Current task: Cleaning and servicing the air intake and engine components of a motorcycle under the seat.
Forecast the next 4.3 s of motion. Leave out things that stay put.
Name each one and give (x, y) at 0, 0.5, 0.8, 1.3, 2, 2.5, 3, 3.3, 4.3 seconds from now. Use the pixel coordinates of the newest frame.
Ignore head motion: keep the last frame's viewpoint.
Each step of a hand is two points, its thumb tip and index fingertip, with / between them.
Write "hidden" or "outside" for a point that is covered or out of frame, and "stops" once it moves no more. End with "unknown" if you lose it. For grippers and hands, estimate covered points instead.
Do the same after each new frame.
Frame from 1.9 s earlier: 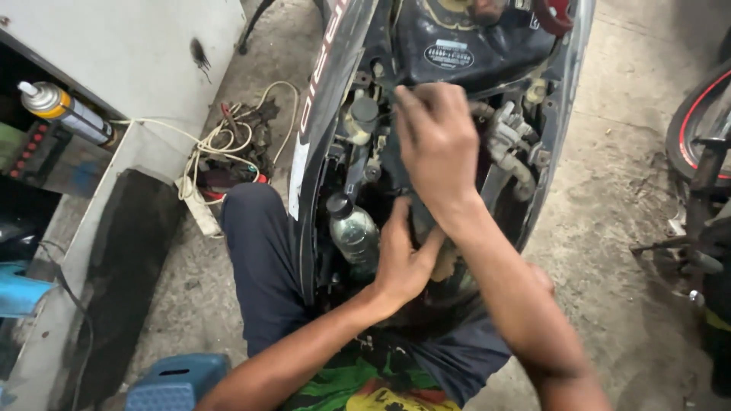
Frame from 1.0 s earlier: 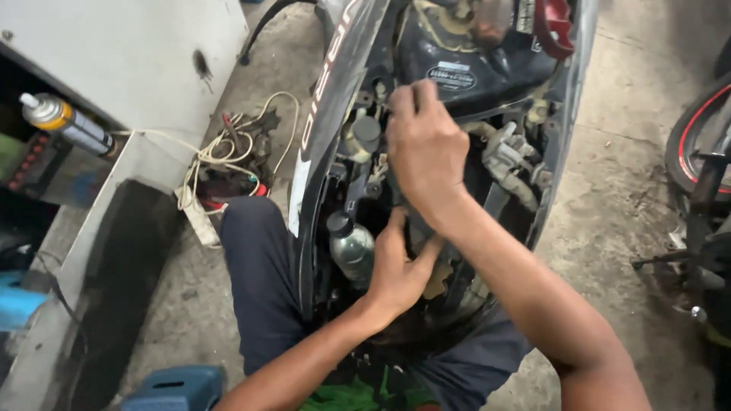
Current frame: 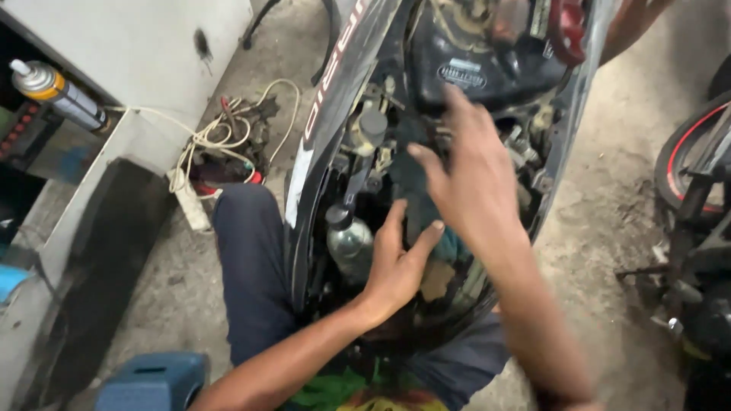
dark teal rag: (423, 194) (442, 194) (449, 194) (457, 195) (445, 173) (438, 175) (435, 169) (436, 179) (441, 191)
left hand: (436, 220)/(422, 201) (438, 205)/(389, 154) (447, 192)/(402, 127) (446, 156)/(403, 120) (442, 136)/(410, 124) (422, 127)/(415, 122) (419, 118)/(397, 123) (416, 132)/(412, 117) (428, 152)/(406, 120)
right hand: (416, 154)/(440, 106) (446, 186)/(454, 186) (450, 189)/(459, 189) (448, 180)/(463, 182) (448, 159)/(456, 162) (441, 161)/(457, 129) (432, 165)/(443, 153) (430, 170)/(437, 160) (431, 172)/(430, 159)

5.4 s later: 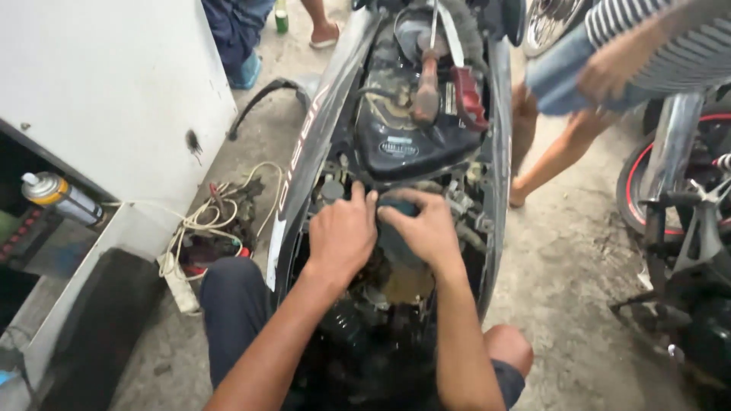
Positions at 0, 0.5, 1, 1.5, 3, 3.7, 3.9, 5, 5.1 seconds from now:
dark teal rag: (393, 224) (399, 232) (397, 228) (392, 219) (397, 218) (390, 208) (387, 217) (394, 235) (407, 240)
left hand: (375, 202)/(358, 189) (392, 225)/(367, 192) (384, 196)/(360, 181) (382, 205)/(357, 187) (383, 205)/(357, 183) (385, 195)/(358, 182) (385, 211)/(355, 189) (384, 214)/(367, 192) (390, 220)/(380, 198)
right hand: (377, 214)/(382, 201) (396, 212)/(399, 207) (386, 205)/(392, 199) (395, 200)/(402, 197) (402, 198)/(411, 202) (394, 198)/(407, 211) (392, 200)/(405, 203) (407, 216)/(412, 222) (418, 231)/(424, 227)

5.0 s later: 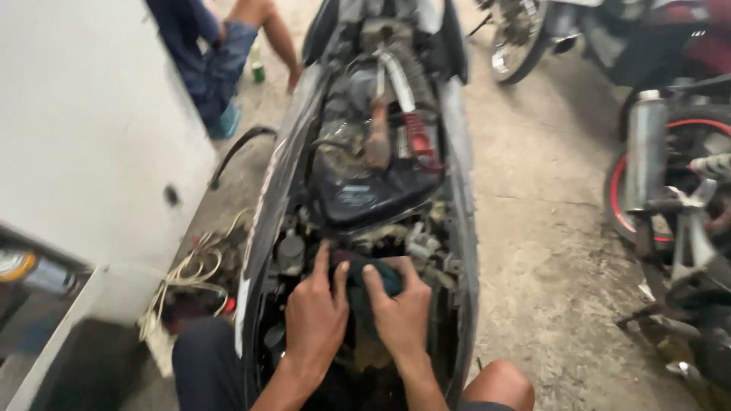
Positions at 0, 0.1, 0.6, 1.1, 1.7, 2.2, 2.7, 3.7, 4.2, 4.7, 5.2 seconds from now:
dark teal rag: (360, 285) (371, 290) (378, 317) (379, 290) (366, 294) (373, 284) (350, 265) (356, 275) (354, 280) (357, 284) (369, 291)
left hand: (346, 264)/(330, 241) (349, 273)/(341, 248) (354, 309)/(359, 277) (359, 279)/(357, 257) (344, 272)/(358, 265) (352, 265)/(357, 264) (342, 258)/(340, 244) (335, 263)/(337, 245) (340, 257)/(344, 246) (341, 262)/(344, 250) (366, 291)/(366, 273)
right hand: (370, 264)/(378, 268) (383, 280)/(390, 274) (392, 284)/(390, 273) (396, 252)/(397, 253) (368, 271)/(363, 267) (381, 246)/(384, 240) (362, 240)/(368, 243) (363, 237)/(361, 243) (361, 240)/(363, 242) (364, 245)/(368, 246) (378, 253)/(380, 251)

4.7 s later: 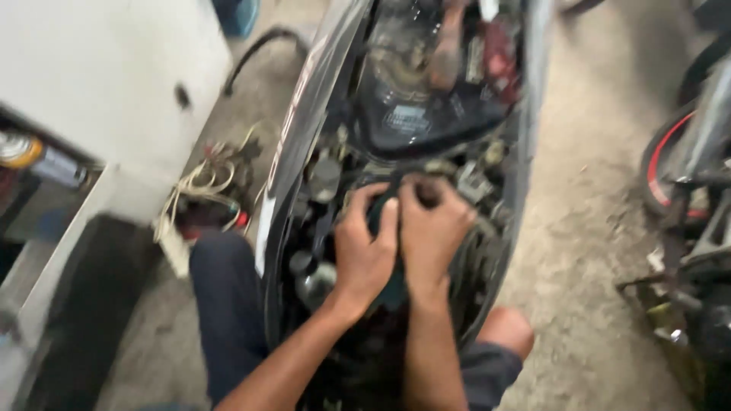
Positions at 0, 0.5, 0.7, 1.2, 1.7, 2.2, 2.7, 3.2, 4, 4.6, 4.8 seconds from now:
dark teal rag: (396, 223) (411, 232) (425, 222) (398, 246) (452, 193) (419, 233) (402, 249) (373, 244) (375, 239) (399, 246) (385, 237)
left hand: (386, 197)/(388, 184) (410, 232)/(410, 213) (426, 224)/(418, 207) (388, 229)/(405, 228) (448, 209)/(445, 175) (415, 231)/(422, 208) (388, 237)/(400, 214) (366, 230)/(363, 200) (378, 246)/(361, 213) (398, 251)/(387, 219) (385, 240)/(375, 211)
right hand: (409, 180)/(412, 183) (426, 192)/(429, 190) (444, 167)/(450, 164) (416, 180)/(416, 177) (479, 148)/(480, 138) (434, 177)/(436, 181) (409, 176)/(412, 181) (358, 151)/(349, 132) (367, 180)/(365, 173) (410, 207)/(423, 185) (393, 185)/(395, 177)

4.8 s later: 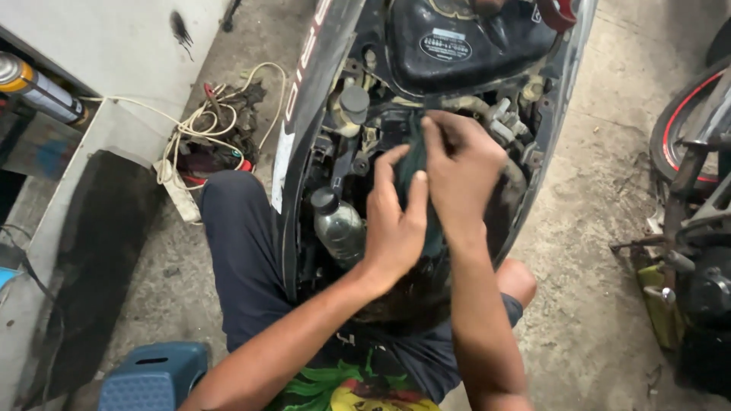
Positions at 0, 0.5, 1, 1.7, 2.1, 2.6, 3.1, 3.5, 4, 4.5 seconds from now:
dark teal rag: (418, 177) (418, 183) (428, 185) (427, 177) (427, 170) (424, 179) (427, 166) (430, 165) (430, 164) (423, 167)
left hand: (421, 178)/(409, 148) (418, 183)/(416, 155) (424, 191)/(426, 167) (425, 179)/(423, 157) (420, 178)/(424, 160) (423, 179)/(429, 165) (415, 177)/(426, 163) (421, 183)/(430, 167) (423, 174)/(428, 160) (418, 179)/(427, 166)
right hand: (430, 122)/(432, 112) (429, 128)/(425, 117) (455, 149)/(450, 124) (443, 133)/(438, 131) (449, 133)/(451, 123) (444, 129)/(447, 128) (454, 134)/(448, 125) (451, 139)/(454, 132) (455, 134)/(461, 119) (437, 134)/(447, 122)

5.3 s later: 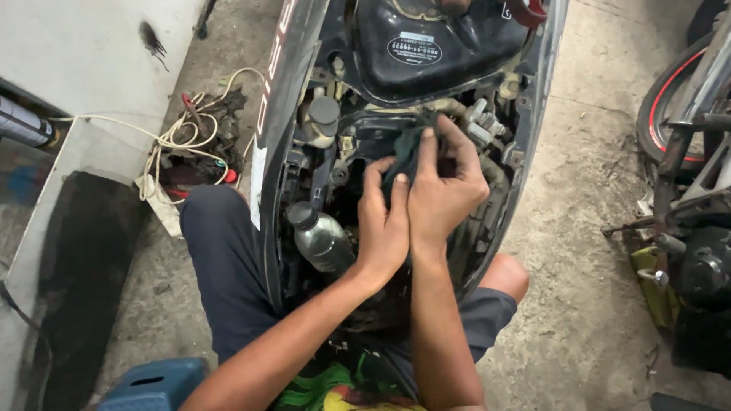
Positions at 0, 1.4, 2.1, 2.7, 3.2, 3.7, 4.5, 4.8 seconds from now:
dark teal rag: (405, 162) (406, 172) (396, 184) (398, 177) (396, 178) (398, 179) (400, 187) (390, 169)
left hand: (397, 180)/(399, 164) (388, 187)/(399, 170) (385, 196)/(398, 181) (383, 190)/(400, 177) (382, 193)/(393, 180) (385, 199)/(400, 187) (388, 201)/(401, 182) (383, 179)/(396, 157)
right hand: (426, 131)/(440, 117) (429, 141)/(444, 120) (409, 150)/(438, 121) (416, 145)/(450, 108) (420, 146)/(447, 112) (426, 150)/(443, 122) (422, 147)/(447, 124) (413, 124)/(421, 109)

